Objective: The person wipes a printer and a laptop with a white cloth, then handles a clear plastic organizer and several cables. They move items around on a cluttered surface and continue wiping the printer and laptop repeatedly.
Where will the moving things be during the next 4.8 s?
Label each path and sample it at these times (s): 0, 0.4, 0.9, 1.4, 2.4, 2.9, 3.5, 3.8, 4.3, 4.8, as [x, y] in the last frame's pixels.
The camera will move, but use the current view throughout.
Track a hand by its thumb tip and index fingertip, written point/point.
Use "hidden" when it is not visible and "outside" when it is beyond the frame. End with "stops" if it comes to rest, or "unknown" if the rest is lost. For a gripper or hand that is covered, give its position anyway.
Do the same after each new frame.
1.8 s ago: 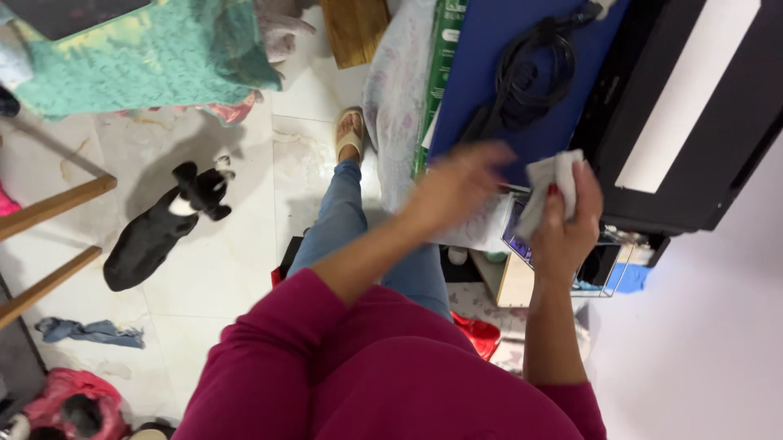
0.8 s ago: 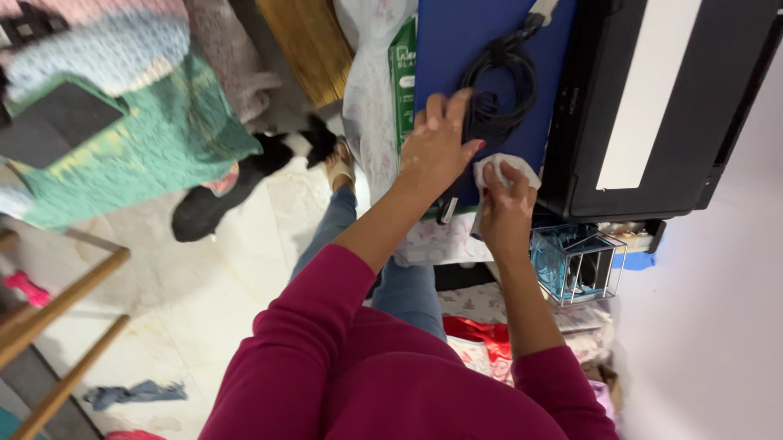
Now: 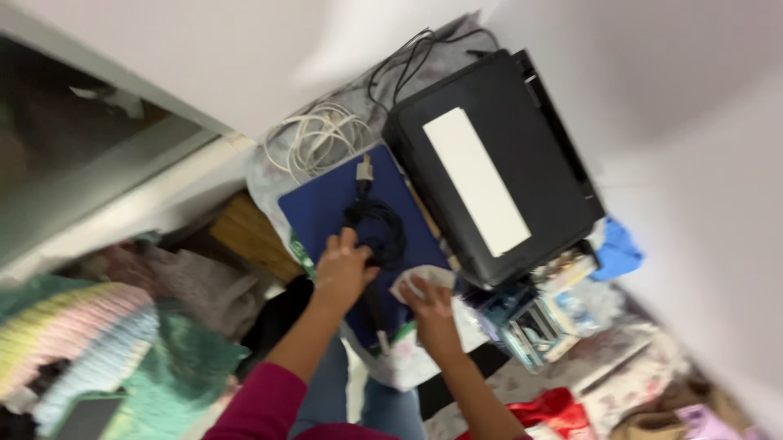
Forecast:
white cloth: [422, 281] [426, 275] [433, 276] [432, 278] [561, 229] [547, 161] stops
black coiled laptop charger: [373, 238] [374, 234] [378, 225] [372, 225] [462, 186] [454, 184] [462, 186] [457, 190] [450, 161] [453, 177]
left hand: [373, 271]/[366, 254] [374, 268]/[368, 251] [380, 260]/[370, 243] [371, 263]/[361, 247] [446, 237]/[449, 230] [450, 226]/[443, 208] [459, 226]/[450, 211] [452, 227]/[444, 212] [447, 202]/[434, 188] [454, 212]/[441, 198]
right hand: [423, 305]/[399, 280] [421, 305]/[403, 276] [426, 305]/[411, 278] [417, 303]/[411, 275] [536, 232]/[556, 212] [518, 169]/[539, 141] [514, 161]/[536, 135] [512, 165]/[534, 137] [513, 170]/[533, 145] [513, 168]/[535, 138]

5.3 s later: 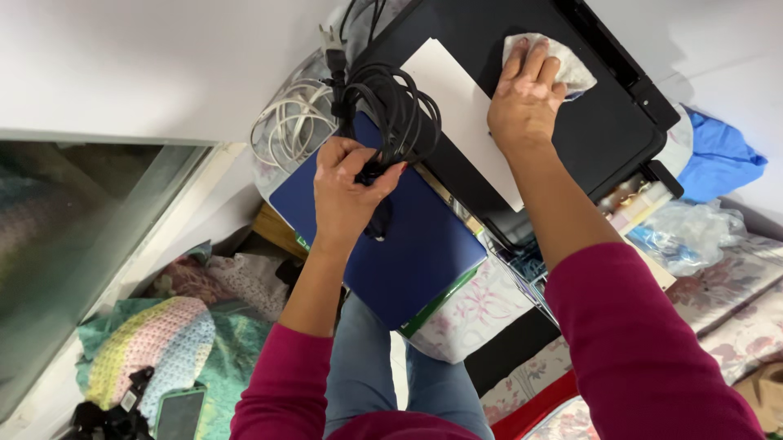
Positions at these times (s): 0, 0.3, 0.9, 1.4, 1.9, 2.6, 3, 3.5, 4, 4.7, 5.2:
white cloth: [548, 64] [546, 60] [534, 57] [492, 56] [413, 142] [463, 217] [468, 209] [421, 150] [416, 250] [463, 233] [462, 237]
black coiled laptop charger: [384, 122] [380, 114] [399, 127] [366, 124] [380, 122] [384, 134] [376, 140] [368, 146] [369, 160] [412, 194] [409, 200]
left hand: [400, 164]/[378, 153] [395, 159]/[373, 151] [408, 176]/[390, 162] [373, 177]/[353, 160] [381, 181]/[355, 162] [379, 191]/[360, 173] [376, 196]/[353, 174] [372, 200]/[345, 188] [372, 206]/[348, 184] [406, 234]/[397, 220] [400, 238]/[386, 229]
right hand: [511, 89]/[529, 37] [509, 88]/[525, 37] [496, 81]/[514, 34] [473, 87]/[471, 39] [403, 176]/[389, 143] [443, 232]/[442, 212] [448, 225]/[447, 205] [403, 191]/[393, 165] [415, 276]/[399, 258] [445, 252]/[441, 230] [439, 253]/[434, 234]

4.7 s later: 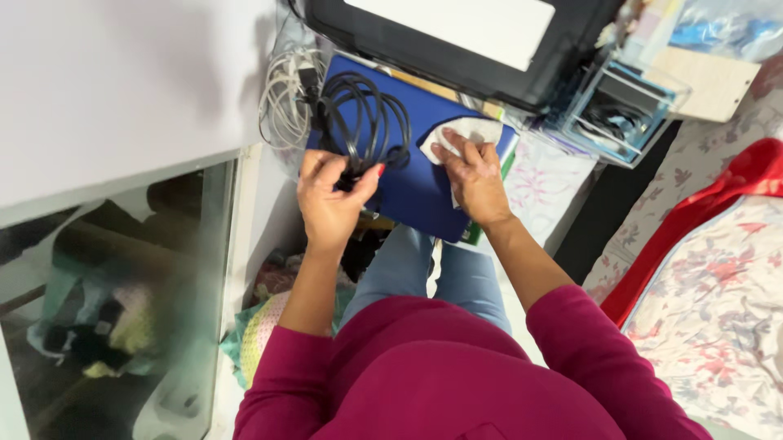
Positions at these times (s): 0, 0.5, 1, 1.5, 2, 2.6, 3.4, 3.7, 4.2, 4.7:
white cloth: [461, 136] [464, 141] [387, 198] [320, 151] [468, 173] [463, 199] [490, 153] [483, 170] [509, 127] [525, 155]
black coiled laptop charger: [358, 125] [356, 131] [306, 111] [300, 131] [345, 111] [362, 137] [361, 139] [355, 136] [374, 134] [372, 136]
left hand: [377, 168]/[359, 158] [374, 175]/[352, 172] [330, 156]/[305, 155] [322, 178]/[299, 173] [361, 156]/[343, 154] [380, 160]/[364, 160] [397, 179]/[371, 157] [395, 181]/[360, 152] [400, 182]/[380, 161] [400, 185]/[379, 151]
right hand: [454, 166]/[435, 146] [449, 170]/[432, 153] [403, 225]/[376, 218] [335, 198]/[322, 175] [451, 202]/[440, 176] [450, 223]/[445, 199] [462, 183]/[466, 151] [468, 195]/[492, 149] [503, 153]/[501, 129] [521, 185]/[523, 161]

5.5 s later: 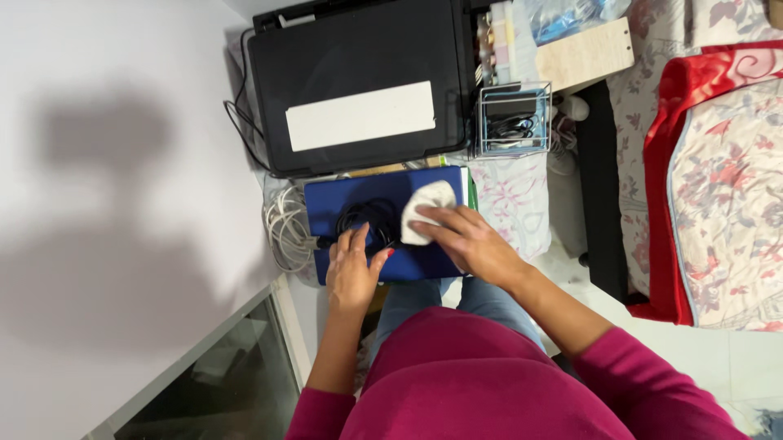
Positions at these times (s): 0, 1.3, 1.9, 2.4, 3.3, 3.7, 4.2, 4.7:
white cloth: [427, 210] [722, 277] outside [777, 241] [640, 185] [624, 190] [688, 47] [606, 3]
clear organizer with blue and purple drawers: [511, 120] [511, 120] [511, 120] [511, 120] [538, 125] [508, 107] stops
left hand: [391, 252]/[366, 225] [421, 275]/[363, 259] [390, 297]/[316, 305] [376, 295]/[299, 295] [518, 164]/[502, 133] [490, 216]/[475, 187] [532, 214]/[527, 186] [549, 223]/[532, 202]
right hand: [440, 241]/[414, 223] [669, 264]/[700, 216] [751, 240]/outside [724, 218]/[750, 183] [574, 171]/[599, 84] [598, 170]/[590, 157] [656, 61]/[684, 45] [578, 83]/[576, 50]

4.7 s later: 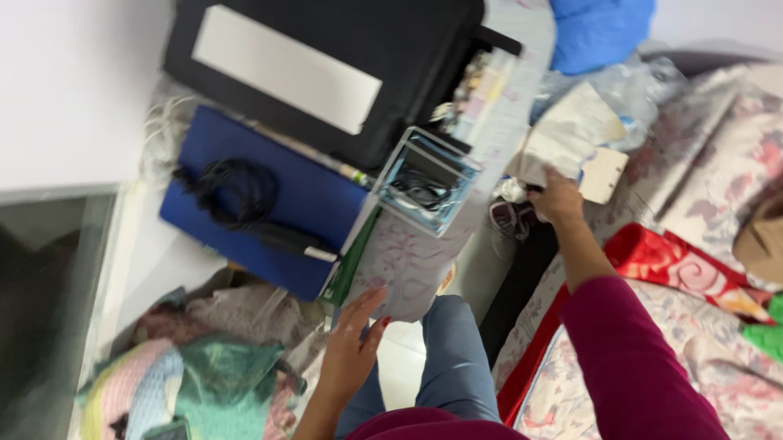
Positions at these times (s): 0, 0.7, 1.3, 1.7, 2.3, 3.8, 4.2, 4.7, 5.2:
white cloth: [569, 134] [555, 18] stops
clear organizer with blue and purple drawers: [426, 181] [444, 167] [449, 216] [249, 360] hidden hidden hidden hidden hidden
left hand: [382, 322]/[379, 292] [357, 353]/[349, 320] [272, 400]/[226, 329] outside/[149, 413] unknown
right hand: [525, 192]/[542, 159] [432, 224]/[489, 150] outside/[581, 236] unknown

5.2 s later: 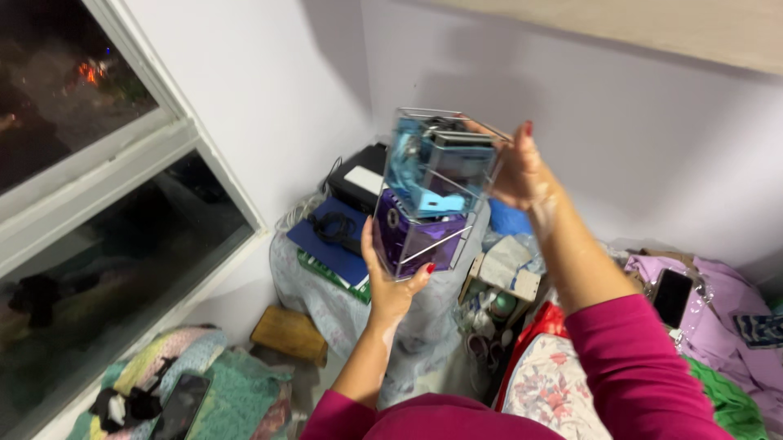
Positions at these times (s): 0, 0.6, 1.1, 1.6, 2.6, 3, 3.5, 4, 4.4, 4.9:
clear organizer with blue and purple drawers: [434, 193] [475, 239] [479, 266] [485, 282] [448, 303] [441, 298] [441, 298] hidden hidden hidden
white coiled cable: [300, 215] [300, 215] [300, 215] [300, 215] [300, 215] [300, 215] [266, 192] [284, 225] [290, 237] [302, 218]
left hand: [431, 269]/[373, 219] [451, 298]/[400, 238] [437, 292]/[396, 244] [434, 322]/[407, 270] [387, 363]/[345, 347] [310, 318]/[289, 325] [298, 266]/[285, 278] [295, 272]/[297, 274] [293, 272]/[294, 276] [311, 244]/[307, 242]
right hand: [529, 134]/[461, 123] [510, 247]/[482, 167] [502, 254]/[499, 193] [463, 277]/[491, 221] [435, 294]/[438, 249] [385, 247]/[386, 239] [314, 241]/[312, 230] [309, 245]/[312, 241] [309, 250]/[309, 248] [328, 231]/[334, 221]

